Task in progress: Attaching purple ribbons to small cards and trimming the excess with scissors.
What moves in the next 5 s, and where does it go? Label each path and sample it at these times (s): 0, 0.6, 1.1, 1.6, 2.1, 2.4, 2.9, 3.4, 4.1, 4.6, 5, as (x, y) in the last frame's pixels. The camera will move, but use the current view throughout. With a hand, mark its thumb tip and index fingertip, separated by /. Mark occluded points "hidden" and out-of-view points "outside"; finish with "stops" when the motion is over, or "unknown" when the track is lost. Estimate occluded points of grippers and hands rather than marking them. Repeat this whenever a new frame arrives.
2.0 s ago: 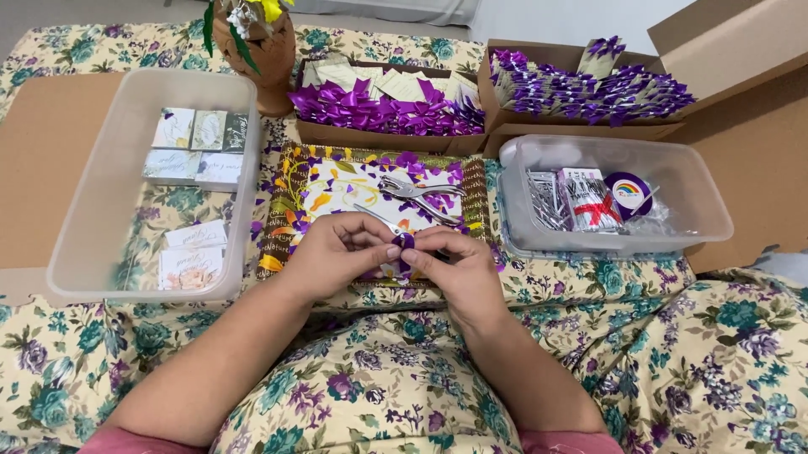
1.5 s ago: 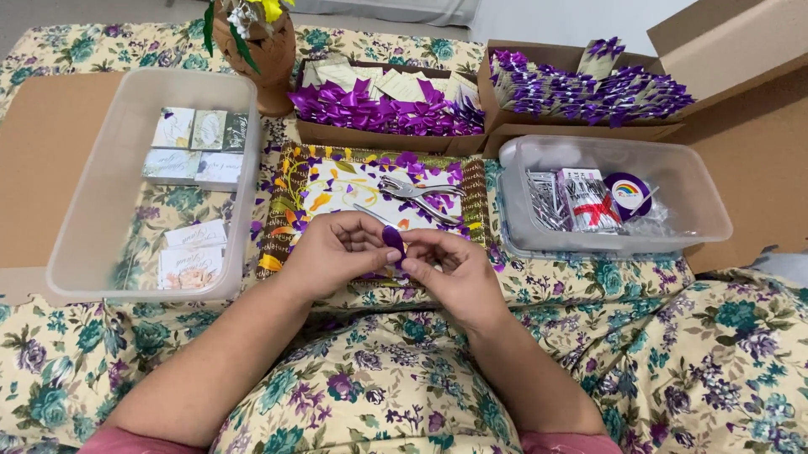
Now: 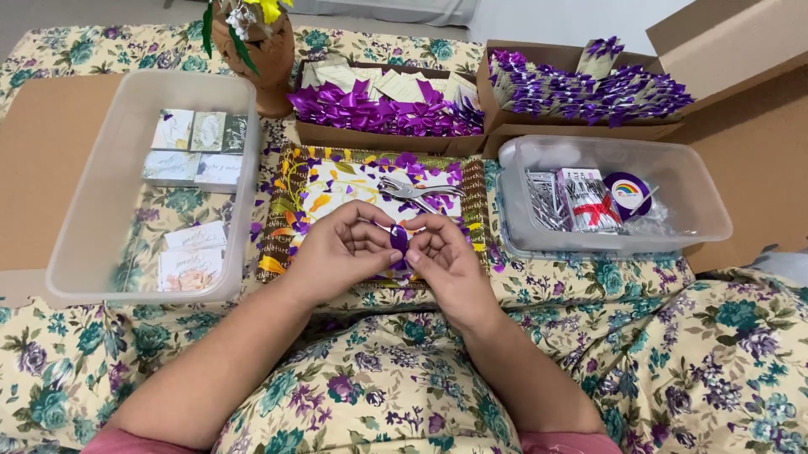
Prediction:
small purple ribbon bow: (399, 243) (403, 254) (402, 258) (401, 263) (398, 261) (400, 257) (404, 253) stops
silver twist tie: hidden hidden hidden hidden hidden hidden hidden hidden (580, 175) (590, 178) (416, 229)
left hand: (392, 260)/(389, 226) (393, 266)/(397, 235) (393, 267)/(396, 236) (389, 265)/(392, 240) (391, 264)/(392, 248) (389, 263)/(390, 248) (387, 261)/(391, 246) (388, 262)/(392, 247) (387, 262)/(390, 246) stops
right hand: (408, 252)/(409, 225) (407, 253)/(401, 234) (412, 255)/(404, 240) (412, 263)/(401, 252) (407, 265)/(404, 248) (409, 263)/(405, 243) (555, 187)/(557, 182) (551, 199)/(551, 202) (600, 161)/(586, 154) (582, 189)/(589, 175) (425, 240)/(423, 224)

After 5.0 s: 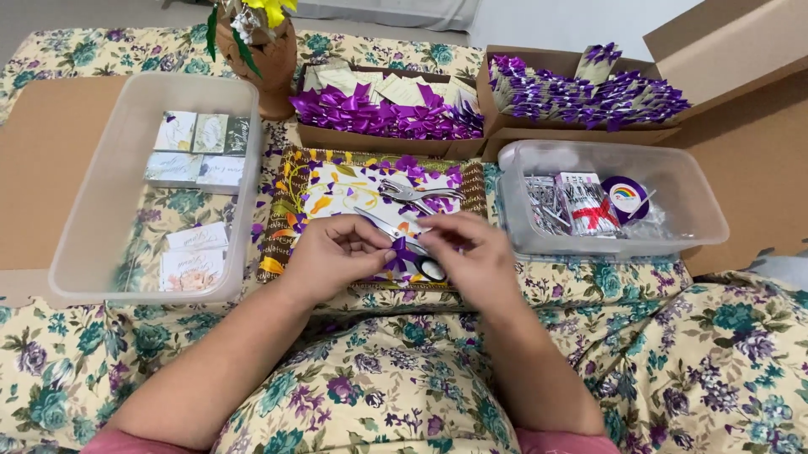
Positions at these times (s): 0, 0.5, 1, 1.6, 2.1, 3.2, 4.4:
silver twist tie: (414, 232) (398, 241) (396, 245) (404, 270) (404, 274) (414, 256) (396, 260)
left hand: (385, 259)/(385, 245) (386, 254)/(384, 240) (386, 258)/(382, 244) (386, 262)/(388, 248) (384, 258)/(388, 247) (382, 251)/(384, 224) (388, 250)/(387, 221)
right hand: (423, 243)/(421, 227) (398, 259)/(399, 232) (392, 273)/(392, 225) (404, 257)/(404, 241) (400, 257)/(400, 246) (404, 267)/(393, 262) (401, 260)/(409, 217)

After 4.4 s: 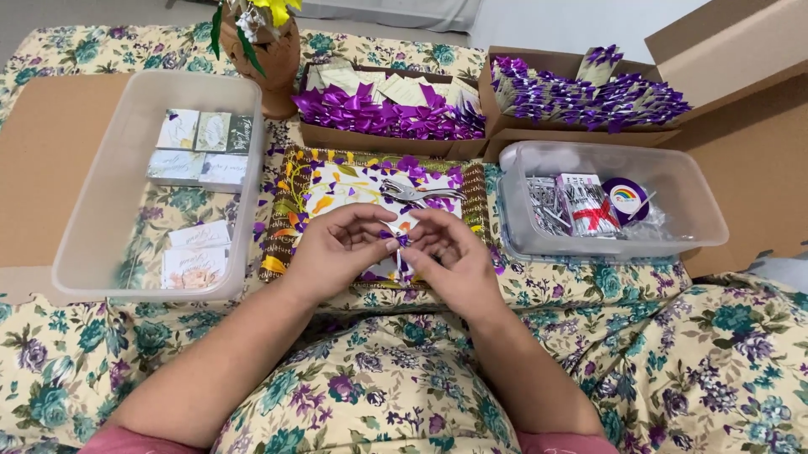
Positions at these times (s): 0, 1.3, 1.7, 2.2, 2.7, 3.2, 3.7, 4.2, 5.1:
small purple ribbon bow: (400, 242) (406, 245) (402, 254) (407, 255) (409, 257) (405, 258) (408, 257) (407, 257) (430, 286)
silver twist tie: (399, 259) (407, 247) (403, 258) (408, 260) (410, 264) (408, 261) (407, 263) (405, 271) (420, 276)
left hand: (391, 248)/(390, 219) (390, 251)/(391, 236) (395, 246)/(401, 237) (397, 253)/(400, 240) (399, 255)/(405, 240) (392, 264)/(399, 263) (392, 260)/(395, 253) (398, 245)/(399, 242) (406, 291)/(416, 283)
right hand: (404, 258)/(413, 216) (406, 260)/(404, 260) (407, 258)/(409, 255) (414, 253)/(413, 251) (417, 261)/(415, 256) (421, 264)/(413, 269) (426, 268)/(409, 270) (409, 273)/(396, 274) (425, 269)/(425, 251)

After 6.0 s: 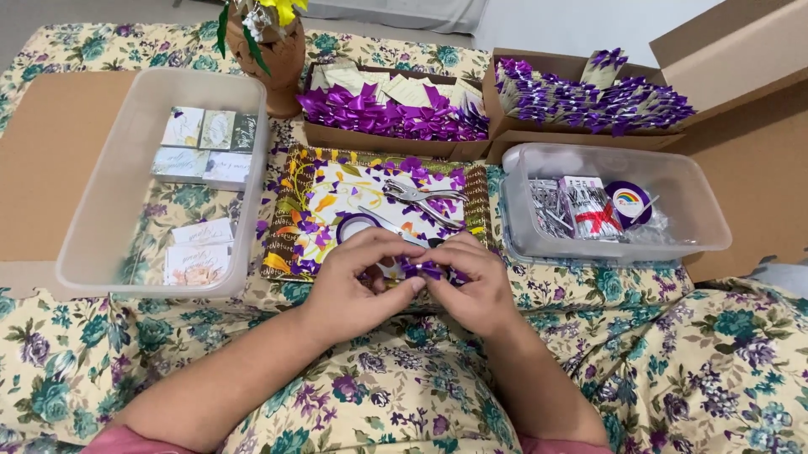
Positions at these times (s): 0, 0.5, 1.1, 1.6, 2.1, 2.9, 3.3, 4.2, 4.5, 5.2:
small purple ribbon bow: (422, 269) (411, 258) (410, 256) (410, 262) (411, 266) (419, 260) (413, 256) (411, 268) stops
left hand: (417, 282)/(419, 253) (403, 258)/(412, 242) (401, 256)/(405, 249) (401, 257)/(410, 254) (405, 259)/(408, 250) (407, 260)/(409, 253) (388, 239)/(408, 245) (398, 264)/(400, 263) (391, 257)/(390, 263) (396, 249)/(397, 253)
right hand: (425, 270)/(418, 264) (423, 257)/(416, 248) (409, 269)/(412, 270) (414, 275)/(414, 271) (421, 259)/(422, 260) (410, 273)/(424, 242) (413, 273)/(425, 242) (414, 280)/(416, 259) (411, 273)/(417, 269) (411, 272)/(409, 272)

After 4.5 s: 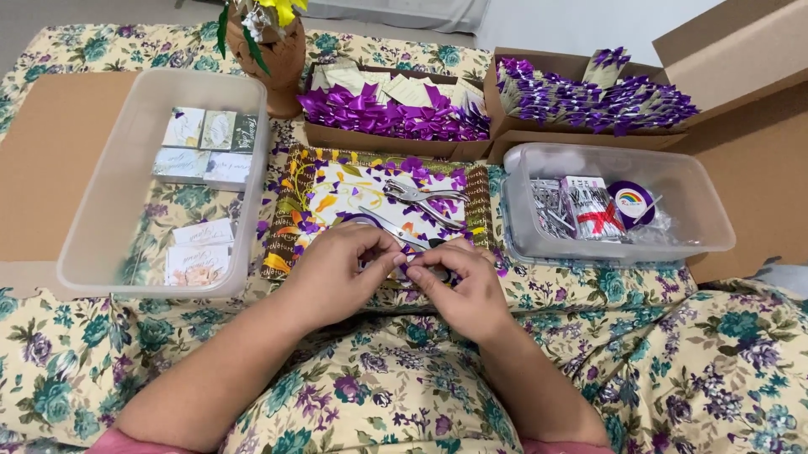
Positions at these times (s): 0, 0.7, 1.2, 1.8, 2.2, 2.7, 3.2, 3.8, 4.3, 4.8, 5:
small purple ribbon bow: (408, 262) (406, 265) (414, 244) (412, 245) (423, 269) (427, 266) (430, 269) (437, 271) (416, 259) stops
silver twist tie: hidden (406, 263) (414, 249) (427, 251) (423, 264) (427, 256) (429, 263) hidden hidden hidden hidden
left hand: (391, 256)/(390, 261) (396, 247)/(397, 251) (405, 248)/(406, 240) (405, 249)/(408, 245) (418, 276)/(423, 267) (414, 275)/(418, 267) (422, 275)/(423, 270) (414, 270)/(423, 260) (407, 254)/(413, 248) (398, 250)/(411, 256) (399, 257)/(412, 257)
right hand: (411, 271)/(417, 267) (411, 271)/(409, 270) (415, 260)/(418, 256) (415, 256)/(413, 252) (422, 265)/(422, 259) (438, 249)/(426, 245) (442, 254)/(424, 254) (434, 258)/(425, 250) (416, 269)/(412, 265) (421, 273)/(419, 268) (424, 272)/(423, 269)

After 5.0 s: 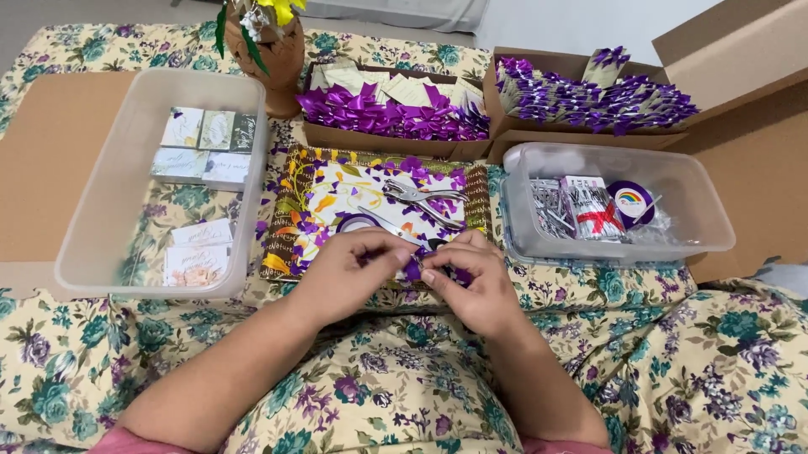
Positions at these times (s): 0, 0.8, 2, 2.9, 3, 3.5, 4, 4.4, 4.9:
small purple ribbon bow: (414, 264) (414, 256) (413, 249) (331, 209) (321, 204) (314, 214) (307, 223) stops
purple ribbon spool with white center: (360, 232) (360, 232) (360, 232) (360, 232) (360, 232) (364, 233) (396, 227) (412, 230) (414, 237)
left hand: (399, 256)/(412, 256) (404, 256)/(413, 259) (403, 251)/(408, 247) (332, 214)/(335, 191) (315, 203)/(318, 191) (362, 251)/(356, 243) (388, 252)/(395, 247) (400, 255)/(414, 245) (416, 264)/(418, 250)
right hand: (424, 271)/(423, 268) (430, 253)/(422, 263) (417, 268)/(417, 255) (434, 245)/(425, 225) (431, 244)/(424, 226) (437, 240)/(430, 222) (436, 245)/(424, 212) (435, 262)/(437, 216) (430, 260)/(431, 211)

